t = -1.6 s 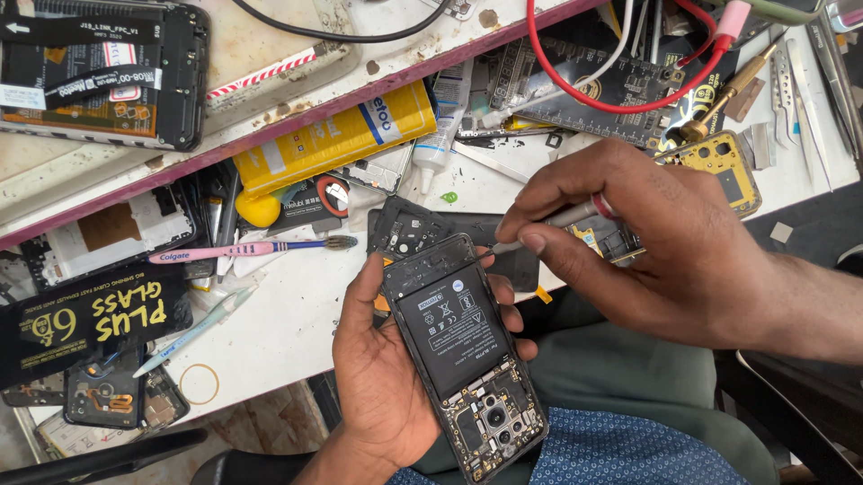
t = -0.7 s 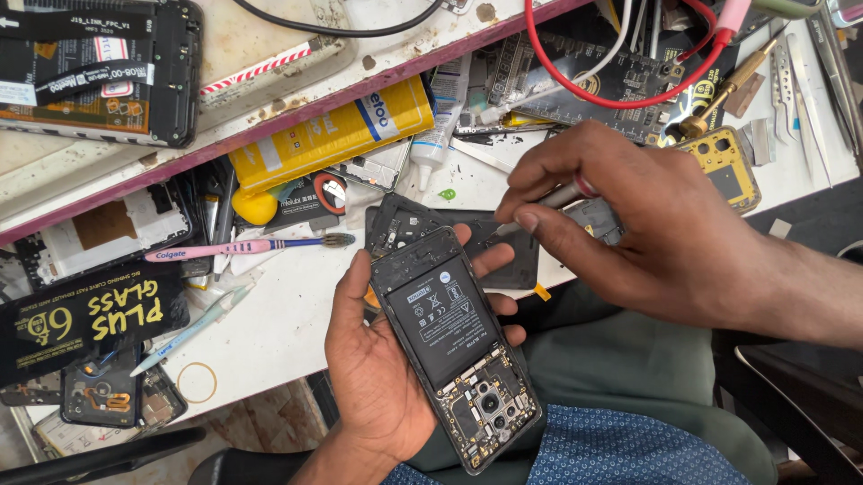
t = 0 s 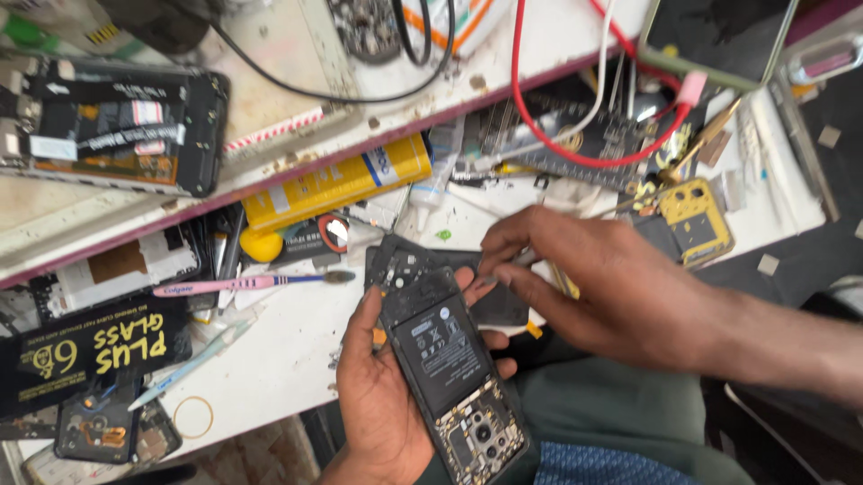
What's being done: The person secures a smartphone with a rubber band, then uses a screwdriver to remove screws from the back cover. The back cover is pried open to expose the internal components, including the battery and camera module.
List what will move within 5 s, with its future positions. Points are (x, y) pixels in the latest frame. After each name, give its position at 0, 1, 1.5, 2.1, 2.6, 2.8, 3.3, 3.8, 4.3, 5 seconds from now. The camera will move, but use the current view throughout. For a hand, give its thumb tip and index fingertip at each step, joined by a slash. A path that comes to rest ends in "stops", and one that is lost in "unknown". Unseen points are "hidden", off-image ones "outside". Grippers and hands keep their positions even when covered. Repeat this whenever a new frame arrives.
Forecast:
black smartphone with exposed battery and cameras: (452, 376) (419, 352) (445, 381) (456, 390) (451, 385) stops
slim metal blade tool: (529, 256) (544, 251) (552, 248) (550, 268) (545, 262) (543, 259) (541, 255) (547, 255) (543, 290) (537, 258)
left hand: (369, 298)/(468, 278) (339, 296)/(427, 273) (365, 298)/(473, 284) (370, 302)/(486, 295) (370, 295)/(483, 292) (366, 299)/(474, 292) (366, 300)/(486, 296) (369, 298)/(487, 296) (362, 298)/(480, 301) (362, 296)/(484, 291)
right hand: (513, 285)/(500, 245) (488, 316)/(482, 282) (519, 267)/(518, 240) (504, 306)/(532, 269) (545, 300)/(494, 271) (501, 286)/(486, 246) (522, 288)/(506, 243) (518, 282)/(512, 243) (508, 323)/(516, 271) (515, 284)/(504, 243)

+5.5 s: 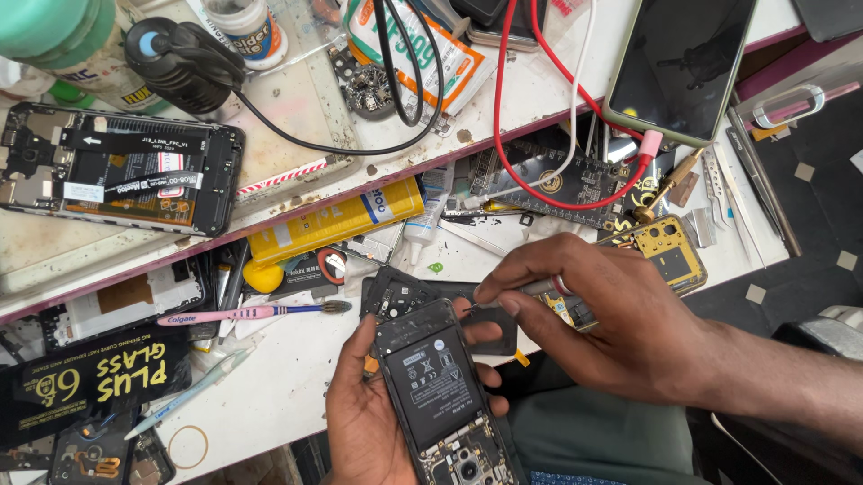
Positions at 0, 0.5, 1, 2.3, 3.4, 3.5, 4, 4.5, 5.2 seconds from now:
black smartphone with exposed battery and cameras: (441, 401) (440, 400) (439, 396) (465, 417) (472, 429) (474, 428) (475, 428) (474, 429) (467, 406)
slim metal blade tool: (531, 290) (514, 285) (519, 276) (508, 361) (507, 328) (509, 320) (523, 315) (524, 319) (519, 343)
left hand: (364, 320)/(463, 304) (361, 318)/(460, 297) (366, 316)/(460, 295) (398, 331)/(486, 328) (415, 329)/(505, 344) (415, 332)/(502, 344) (416, 329)/(504, 350) (412, 329)/(505, 356) (410, 327)/(492, 336)
right hand: (513, 309)/(506, 272) (500, 311)/(490, 273) (502, 301)/(493, 264) (490, 382)/(503, 355) (496, 365)/(480, 319) (517, 341)/(483, 310) (505, 337)/(499, 316) (501, 347)/(499, 320) (506, 381)/(483, 342)

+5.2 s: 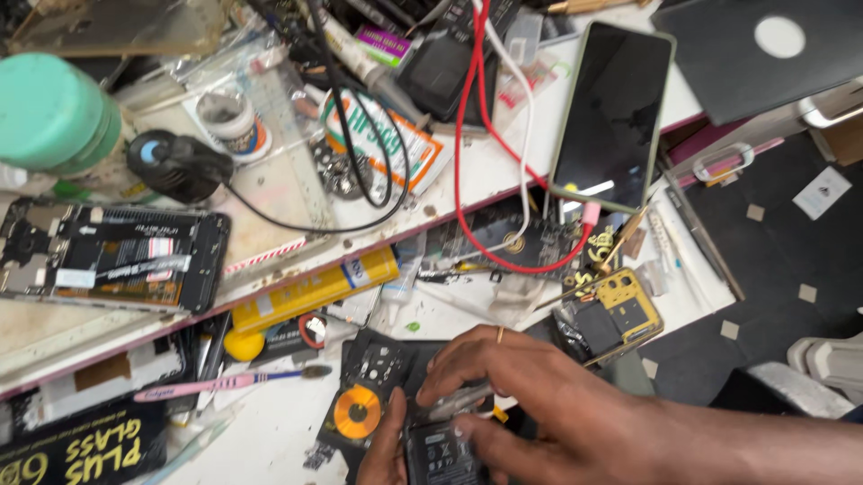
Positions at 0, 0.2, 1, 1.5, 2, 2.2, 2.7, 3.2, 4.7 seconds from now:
black smartphone with exposed battery and cameras: (446, 465) (440, 464) (410, 458) (418, 461) (424, 471) (434, 477) (443, 482) outside outside
slim metal blade tool: (475, 396) (474, 385) (480, 333) (476, 333) (481, 348) (472, 373) (482, 380) (494, 396) (486, 388)
left hand: (387, 387)/(467, 390) (383, 380)/(481, 406) (330, 387)/(414, 359) (347, 381)/(431, 364) (356, 382)/(446, 370) (370, 386)/(464, 391) (379, 387)/(467, 407) (388, 387)/(483, 402) (400, 385)/(486, 409)
right hand: (465, 433)/(442, 398) (456, 412)/(448, 385) (464, 354)/(460, 324) (463, 353)/(456, 323) (466, 367)/(461, 336) (463, 398)/(454, 363) (464, 411)/(468, 369) (469, 418)/(497, 388) (489, 411)/(453, 379)

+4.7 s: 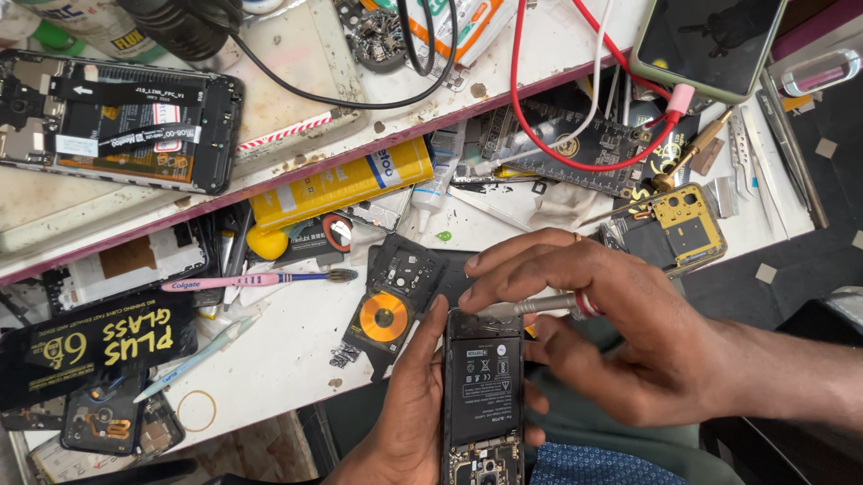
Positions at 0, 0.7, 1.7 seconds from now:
black smartphone with exposed battery and cameras: (483, 408) (476, 399) (443, 374)
slim metal blade tool: (546, 304) (559, 269) (537, 242)
left hand: (432, 297)/(525, 329) (417, 292)/(516, 304) (357, 293)/(449, 266)
right hand: (543, 330)/(510, 290) (539, 294)/(539, 253) (522, 261)/(528, 225)

